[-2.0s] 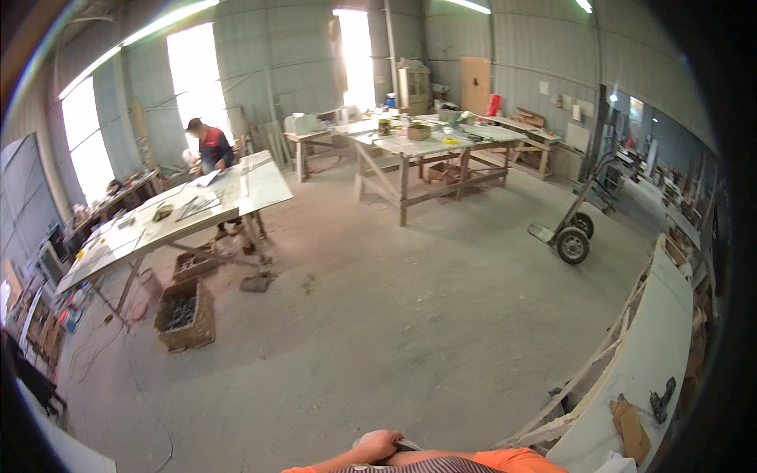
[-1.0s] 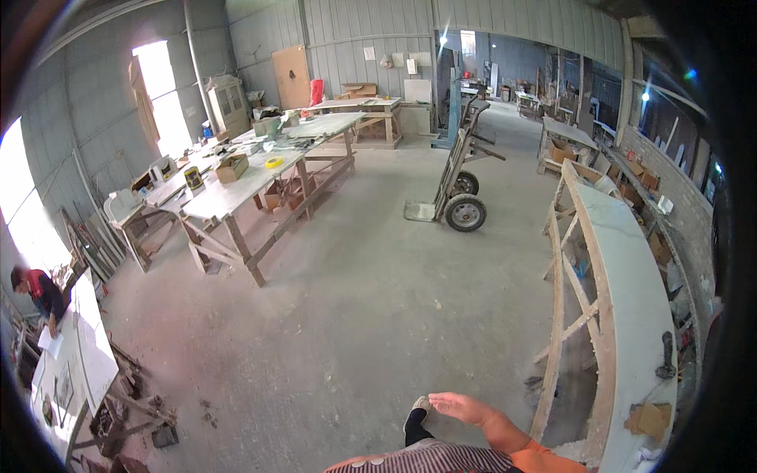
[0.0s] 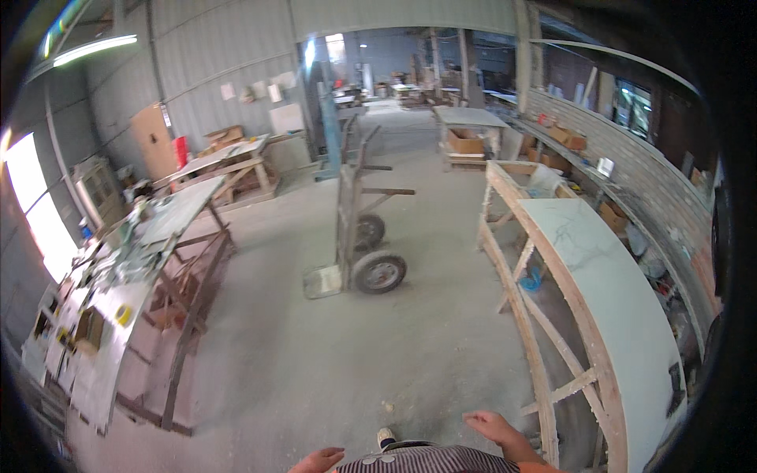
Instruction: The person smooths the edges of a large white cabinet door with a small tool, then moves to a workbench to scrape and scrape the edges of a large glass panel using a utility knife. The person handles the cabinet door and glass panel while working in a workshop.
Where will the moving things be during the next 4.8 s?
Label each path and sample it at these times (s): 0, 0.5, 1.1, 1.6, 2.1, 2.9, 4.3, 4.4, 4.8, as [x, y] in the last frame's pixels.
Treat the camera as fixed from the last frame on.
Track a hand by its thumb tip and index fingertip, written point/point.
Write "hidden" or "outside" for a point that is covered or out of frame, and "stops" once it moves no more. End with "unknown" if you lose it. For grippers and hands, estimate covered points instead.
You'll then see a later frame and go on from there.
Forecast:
left hand: [341, 452]/[341, 444] [365, 391]/[360, 393] [360, 379]/[358, 385] [280, 346]/[280, 353] [242, 310]/[243, 318] [160, 266]/[158, 267] [152, 251]/[150, 251] [147, 255]/[145, 256] [150, 261]/[150, 265]
right hand: [468, 425]/[464, 423] [451, 369]/[449, 364] [397, 327]/[390, 328] [327, 300]/[329, 304] [266, 272]/[269, 274] [164, 254]/[161, 259] [131, 265]/[131, 273] [129, 250]/[126, 256] [124, 238]/[120, 244]

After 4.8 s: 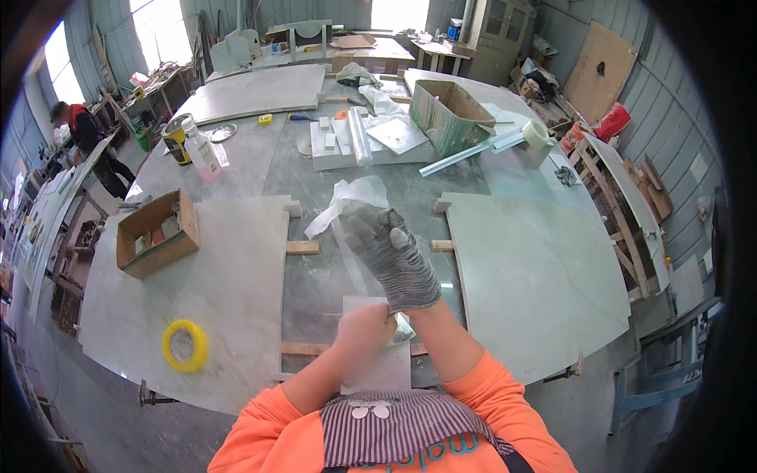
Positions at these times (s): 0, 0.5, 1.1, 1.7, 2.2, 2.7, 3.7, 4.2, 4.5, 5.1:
black utility knife: [407, 274] [407, 274] [407, 274] [402, 271] [484, 225] [458, 189] [450, 186] [448, 200] [443, 188] [449, 181]
left hand: [389, 319]/[383, 317] [430, 335]/[411, 338] [429, 324]/[422, 320] [435, 318]/[424, 318] [401, 263]/[397, 261] [410, 247]/[407, 232] stops
right hand: [400, 233]/[377, 214] [358, 230]/[357, 243] [355, 286]/[344, 267] [400, 287]/[411, 275] [487, 241]/[486, 236] [477, 191]/[469, 190] [463, 190]/[468, 190] [461, 197]/[466, 198] [458, 192]/[462, 191] [463, 183]/[468, 185]

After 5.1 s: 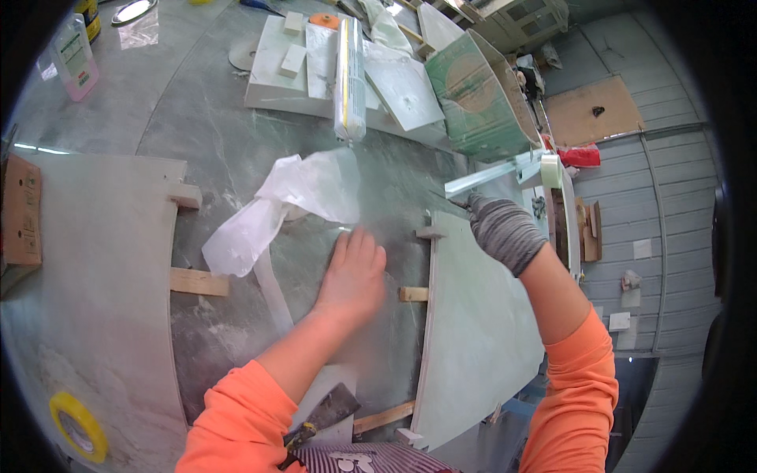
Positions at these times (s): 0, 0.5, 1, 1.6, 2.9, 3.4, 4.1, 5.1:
black utility knife: [459, 203] [452, 252] [446, 247] [444, 256] [439, 327] [435, 347] [431, 395] [435, 376]
left hand: [376, 273]/[375, 248] [375, 272]/[375, 247] [375, 271]/[377, 247] [376, 268]/[378, 244] [375, 268]/[376, 242] [375, 265]/[375, 242] [375, 263]/[373, 244] [296, 468]/[302, 465]
right hand: [475, 215]/[477, 216] [475, 266]/[465, 253] [471, 267]/[459, 249] [473, 283]/[457, 264] [467, 335]/[457, 314] [458, 363]/[452, 342] [453, 412]/[446, 390] [459, 406]/[450, 380]

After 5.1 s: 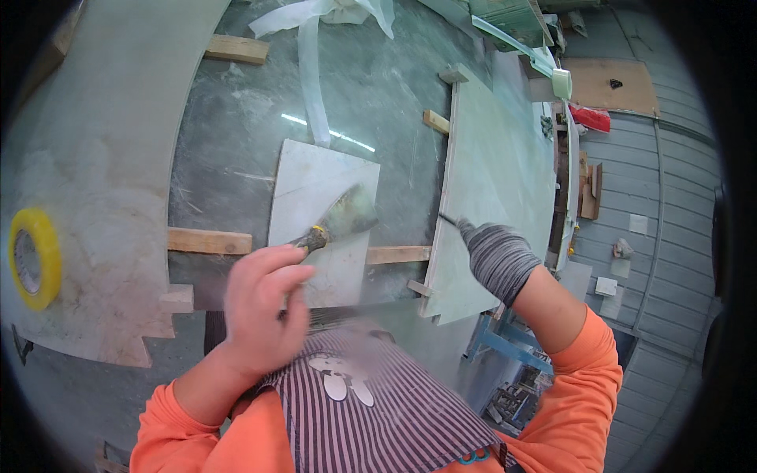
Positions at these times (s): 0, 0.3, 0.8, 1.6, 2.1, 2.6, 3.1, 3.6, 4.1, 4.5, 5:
black utility knife: [452, 221] [446, 249] [445, 258] [445, 263] [440, 281] [436, 288] [468, 314] [440, 355] [489, 365] [480, 348] [457, 315]
left hand: [295, 287]/[307, 267] [254, 287]/[259, 269] [255, 281]/[261, 264] [253, 280]/[259, 263] [252, 279]/[260, 263] [249, 277]/[258, 261] [349, 319]/[364, 306] [405, 289]/[417, 278] [412, 279]/[424, 265] [259, 286]/[264, 274] [235, 248]/[233, 236]
right hand: [479, 254]/[468, 224] [477, 277]/[463, 243] [476, 295]/[464, 265] [469, 300]/[457, 269] [468, 304]/[454, 275] [464, 301]/[458, 287] [470, 340]/[475, 326] [446, 371]/[443, 351] [498, 364]/[488, 345] [479, 360]/[476, 340] [444, 306]/[440, 295]

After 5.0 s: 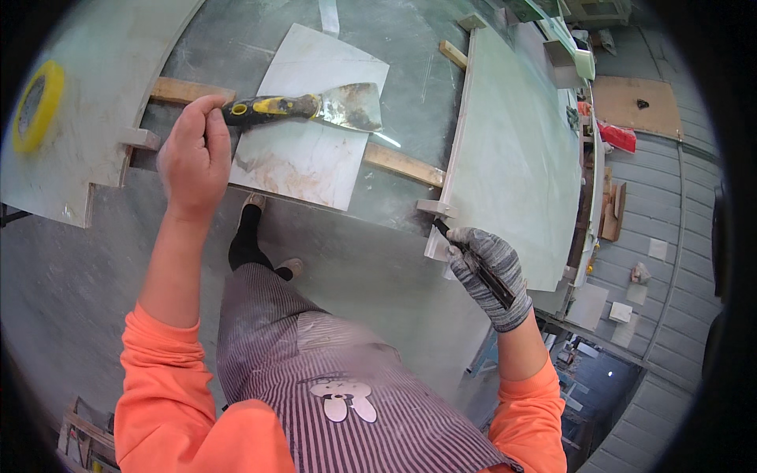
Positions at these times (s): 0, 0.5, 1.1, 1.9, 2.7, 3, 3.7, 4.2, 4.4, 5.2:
black utility knife: [475, 264] [474, 269] [484, 269] [475, 271] [464, 335] [396, 316] [334, 251] [353, 261] [349, 281] [348, 268]
left hand: [216, 112]/[218, 99] [226, 110]/[223, 98] [229, 110]/[226, 97] [226, 108]/[226, 96] [209, 104]/[209, 94] [208, 98]/[204, 91] [330, 259]/[324, 246] [326, 276]/[317, 281] [321, 292]/[309, 297] [312, 269]/[300, 285]
right hand: [458, 252]/[455, 233] [453, 259]/[449, 238] [456, 260]/[447, 241] [454, 266]/[447, 249] [441, 326]/[451, 314] [383, 306]/[384, 292] [334, 251]/[338, 240] [363, 277]/[367, 269] [363, 280]/[346, 268] [331, 271]/[342, 267]

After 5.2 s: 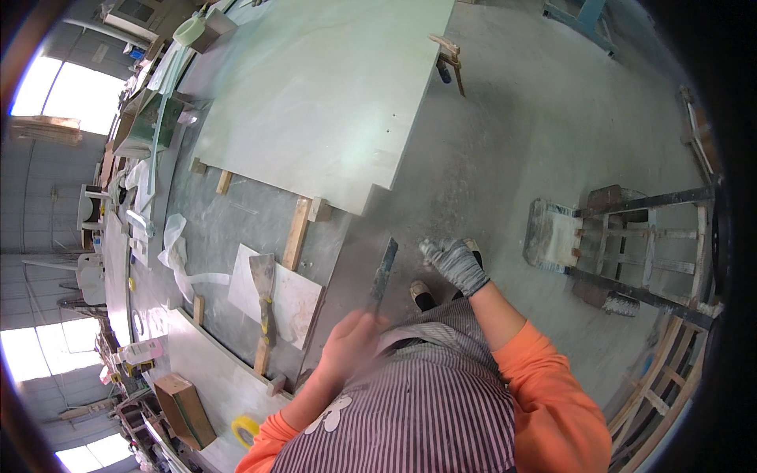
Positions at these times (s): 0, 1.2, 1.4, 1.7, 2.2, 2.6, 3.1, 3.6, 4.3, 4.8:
black utility knife: [382, 278] [368, 201] [364, 201] [353, 230] [356, 219] [383, 224] [388, 200] [395, 198] [405, 227] [408, 228]
left hand: [367, 313]/[383, 320] [296, 157]/[295, 135] [314, 139]/[301, 115] [315, 136]/[302, 112] unknown
right hand: [419, 262]/[426, 244] [370, 199]/[361, 196] [365, 202]/[359, 189] [357, 232]/[353, 225] [358, 230]/[354, 224] [378, 228]/[373, 222] [380, 200]/[379, 204] [391, 203]/[389, 206] [404, 223]/[403, 216] [405, 229]/[403, 222]

